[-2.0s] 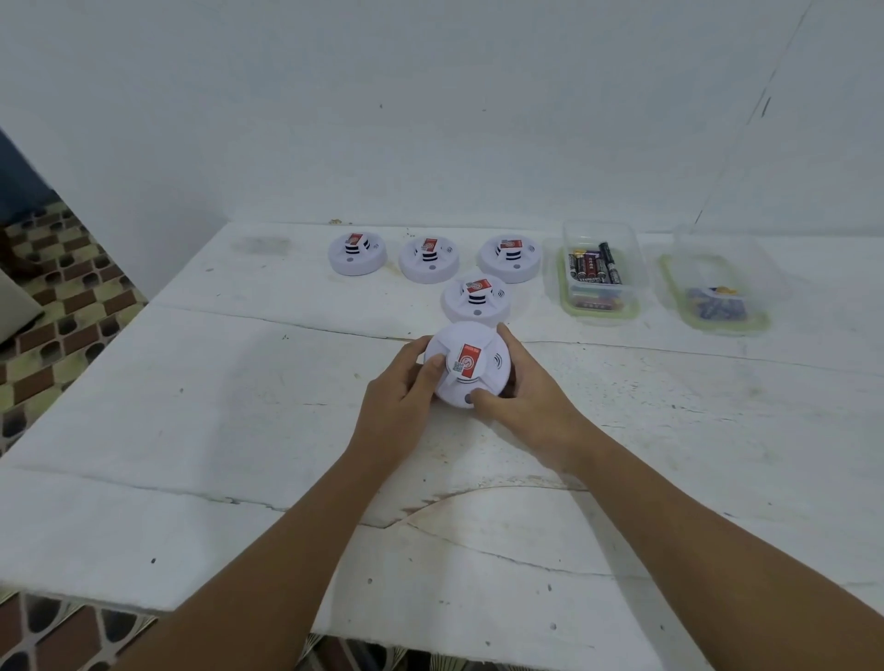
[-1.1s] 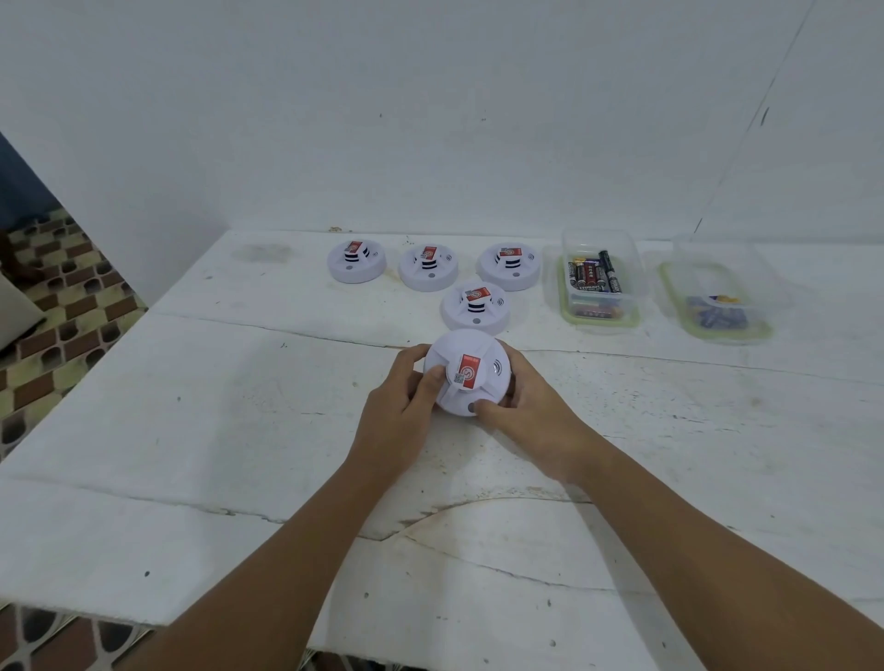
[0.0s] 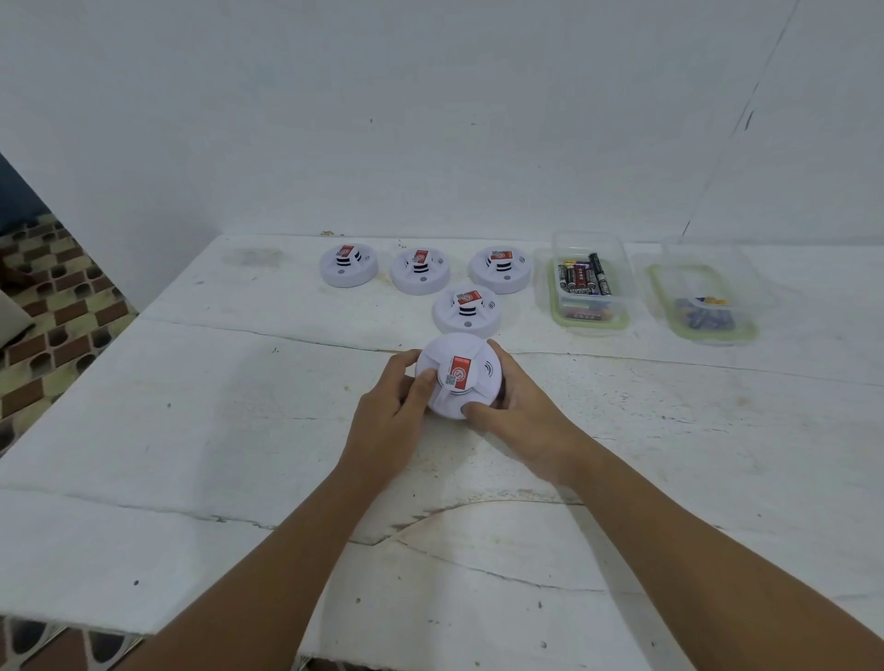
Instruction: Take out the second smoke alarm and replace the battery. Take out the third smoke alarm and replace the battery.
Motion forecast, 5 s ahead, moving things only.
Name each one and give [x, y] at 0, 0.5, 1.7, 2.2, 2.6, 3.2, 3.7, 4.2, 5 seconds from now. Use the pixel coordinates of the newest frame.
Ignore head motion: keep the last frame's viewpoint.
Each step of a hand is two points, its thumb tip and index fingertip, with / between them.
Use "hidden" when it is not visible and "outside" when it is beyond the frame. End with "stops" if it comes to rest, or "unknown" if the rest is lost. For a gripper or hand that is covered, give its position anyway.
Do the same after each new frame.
white round smoke alarm: [459, 375] [459, 375] [457, 374] [457, 375] [457, 375] [457, 376] [443, 372] [373, 331] [364, 310]
left hand: [425, 368]/[426, 357] [425, 368]/[429, 359] [425, 367]/[430, 359] [425, 367]/[430, 360] [425, 367]/[431, 361] [425, 368]/[432, 359] [410, 362]/[415, 352] [347, 314]/[356, 318] [348, 273]/[348, 237]
right hand: [463, 408]/[461, 349] [480, 393]/[461, 348] [486, 391]/[460, 345] [486, 391]/[459, 346] [487, 391]/[460, 346] [487, 392]/[461, 349] [471, 387]/[444, 350] [358, 363]/[379, 316] [365, 292]/[368, 268]

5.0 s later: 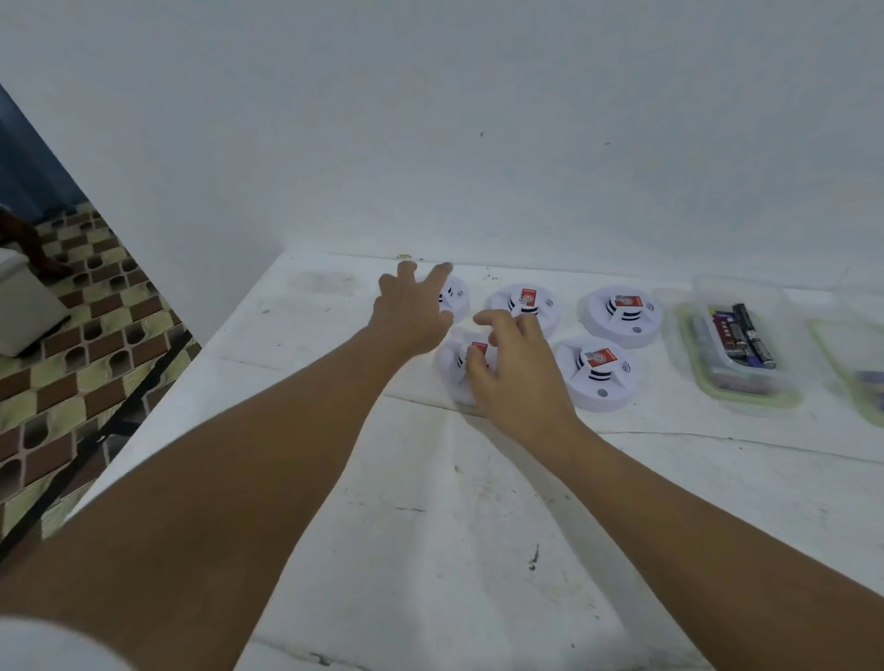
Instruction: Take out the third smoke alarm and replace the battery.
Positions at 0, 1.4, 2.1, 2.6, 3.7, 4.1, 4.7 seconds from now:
white round smoke alarm: [439, 297] [535, 499] [654, 550] [596, 491] [610, 481] stops
white mounting plate: hidden [528, 481] [642, 525] [648, 504] hidden hidden [670, 529]
pair of black batteries: hidden hidden hidden [615, 493] [633, 488] [633, 486] [647, 510]
left hand: [442, 313]/[441, 269] [511, 425]/[548, 431] [643, 478]/[664, 489] [559, 451]/[600, 433] [592, 430]/[633, 446] [598, 431]/[645, 452] [593, 431]/[642, 453]
right hand: [478, 348]/[480, 316] [540, 521]/[554, 459] [672, 592]/[677, 512] [685, 557]/[668, 499] [630, 511]/[617, 459] [638, 507]/[630, 473] [648, 533]/[629, 487]

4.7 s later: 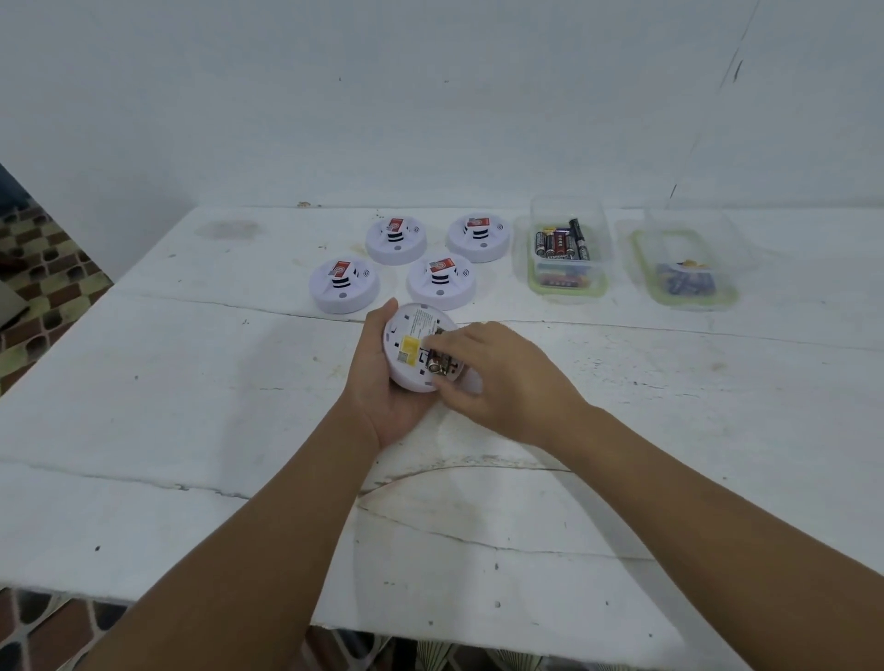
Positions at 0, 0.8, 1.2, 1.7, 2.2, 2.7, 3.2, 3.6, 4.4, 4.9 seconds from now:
white round smoke alarm: [421, 347] [424, 346] [427, 350] [434, 347] [552, 285] [601, 263] [597, 258] [554, 257] [493, 261] [493, 263]
pair of black batteries: [441, 361] [456, 349] [457, 354] [488, 331] [641, 272] [687, 250] hidden hidden hidden hidden
left hand: [401, 306]/[447, 324] [402, 304]/[446, 319] [405, 310]/[449, 325] [414, 304]/[454, 317] [540, 233]/[573, 251] [589, 208]/[610, 230] [581, 208]/[612, 226] [533, 212]/[575, 220] [483, 212]/[503, 229] [481, 214]/[505, 233]
right hand: [438, 377]/[429, 347] [439, 354]/[460, 344] [437, 356]/[459, 344] [474, 328]/[476, 309] [617, 266]/[621, 256] [693, 254]/[694, 269] [683, 257]/[696, 210] [616, 245]/[605, 224] [584, 244]/[543, 254] [577, 244]/[552, 255]

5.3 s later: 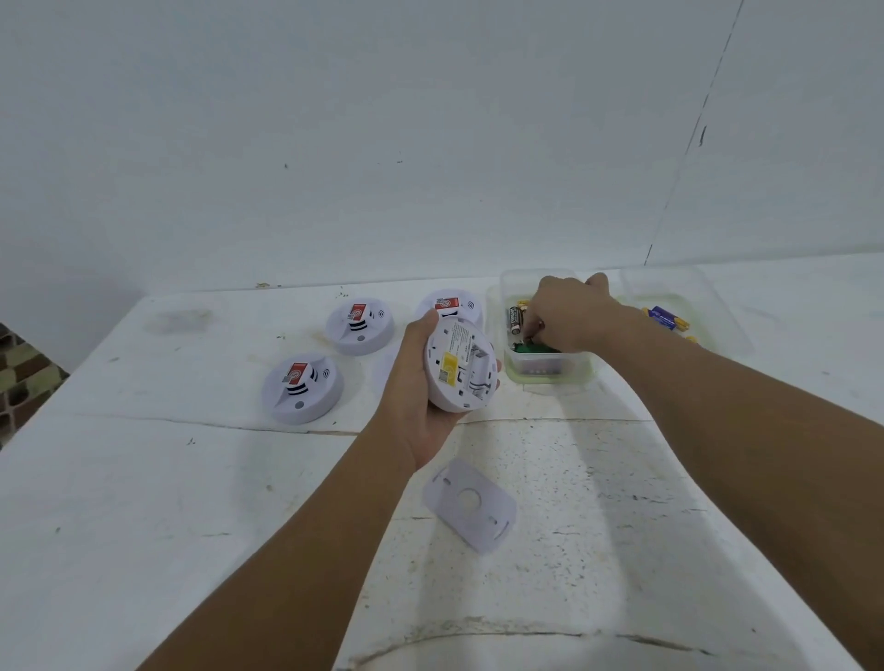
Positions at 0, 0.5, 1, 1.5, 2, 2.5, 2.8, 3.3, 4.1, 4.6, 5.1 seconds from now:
white round smoke alarm: [460, 364] [435, 373] [367, 445] [354, 462] stops
black AA battery: hidden [505, 298] [401, 439] [379, 463] [387, 453] [381, 461] [387, 456] [388, 456] [388, 455] [374, 479] [373, 480]
left hand: [442, 317]/[472, 324] [413, 328]/[450, 333] [330, 398]/[386, 399] [321, 413]/[376, 421] stops
right hand: [540, 328]/[525, 337] [514, 298]/[508, 289] [403, 423]/[416, 402] [380, 452]/[390, 441] [399, 455]/[393, 431] [392, 457]/[390, 447] [398, 456]/[389, 437] [401, 457]/[389, 434] [398, 459]/[391, 434] [368, 477]/[377, 447] [363, 479]/[384, 454]

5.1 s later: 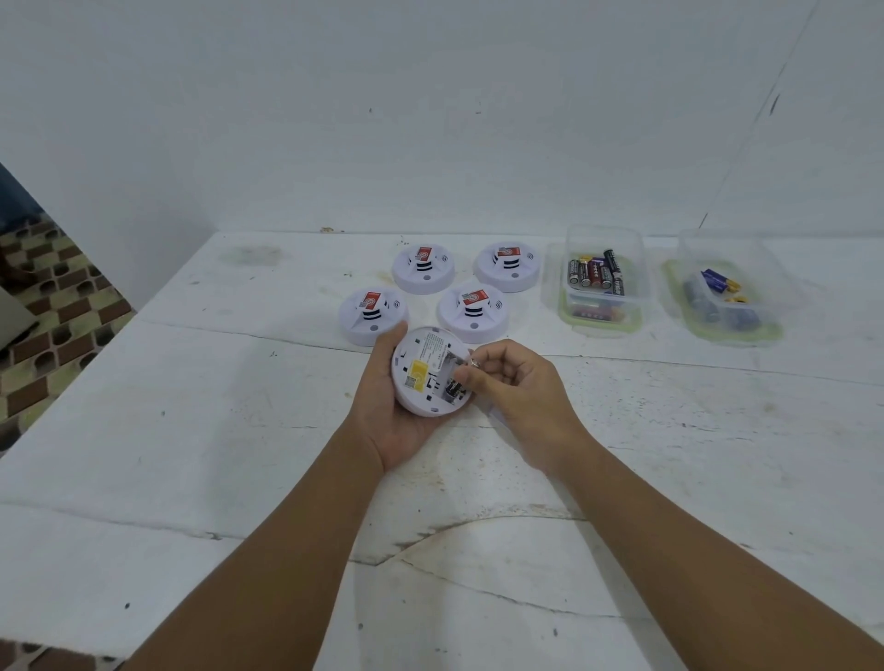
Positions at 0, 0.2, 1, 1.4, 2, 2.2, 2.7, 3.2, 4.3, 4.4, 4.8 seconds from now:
white round smoke alarm: [432, 371] [433, 370] [430, 370] [429, 367] [433, 369] [429, 368] [430, 371] [438, 368] [538, 280] stops
black AA battery: [457, 380] [462, 374] [452, 375] [440, 368] [442, 372] [440, 369] [441, 371] [446, 371] [548, 282] stops
left hand: [406, 327]/[453, 340] [405, 329]/[454, 340] [404, 327]/[458, 345] [404, 326]/[454, 344] [407, 327]/[454, 340] [405, 326]/[453, 337] [405, 329]/[454, 342] [408, 324]/[454, 334] [523, 231]/[544, 250] [522, 231]/[544, 249] [522, 227]/[536, 245]
right hand: [454, 374]/[462, 364] [465, 368]/[464, 357] [451, 390]/[459, 377] [442, 385]/[444, 371] [434, 400]/[463, 370] [430, 389]/[446, 355] [431, 396]/[453, 374] [461, 337]/[467, 358] [597, 269]/[577, 270] [586, 276]/[585, 273] [587, 269]/[591, 279]

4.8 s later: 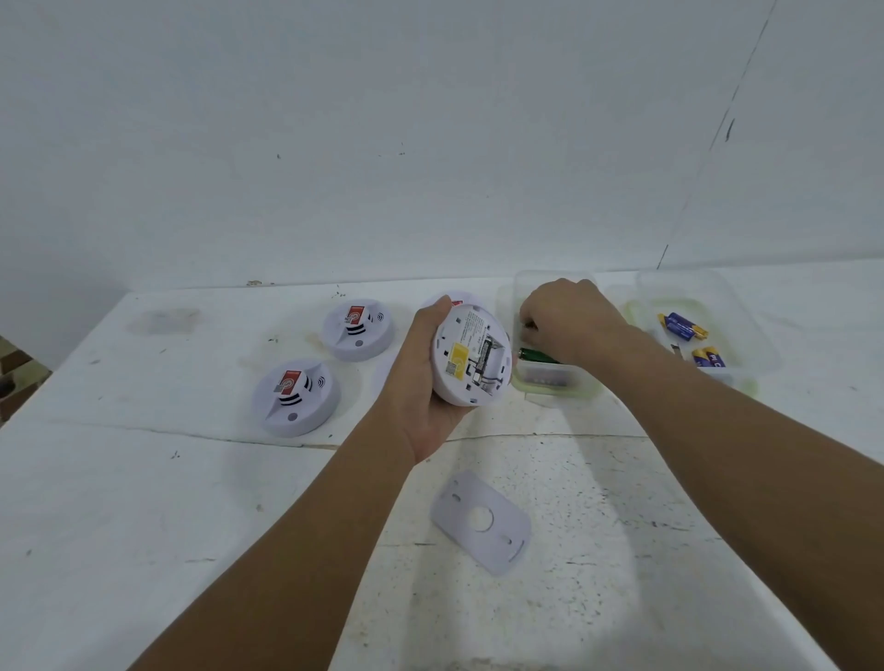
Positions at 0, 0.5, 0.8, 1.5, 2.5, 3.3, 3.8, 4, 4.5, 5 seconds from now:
white round smoke alarm: [471, 354] [451, 378] [413, 446] [395, 483] [394, 481] [395, 478] [397, 487] [398, 485] [393, 485] [393, 477]
black AA battery: [483, 356] [463, 383] [427, 449] [410, 486] [409, 486] [409, 483] [410, 491] [411, 491] [406, 488] [407, 482]
black AA battery: [532, 327] [512, 312] [470, 419] [433, 502] [425, 506] [434, 488] [424, 505] [422, 506] [417, 505] [421, 487]
left hand: [449, 299]/[475, 308] [422, 327]/[470, 332] [382, 391]/[432, 392] [366, 430]/[426, 442] [367, 429]/[426, 442] [367, 427]/[424, 440] [373, 433]/[432, 450] [371, 432]/[429, 446] [370, 435]/[425, 444] [362, 431]/[422, 432]
right hand: [538, 323]/[543, 334] [515, 290]/[500, 294] [461, 400]/[441, 397] [446, 478]/[438, 481] [438, 494]/[432, 465] [444, 490]/[441, 471] [433, 496]/[441, 493] [430, 500]/[438, 493] [428, 500]/[426, 479] [440, 537]/[470, 476]

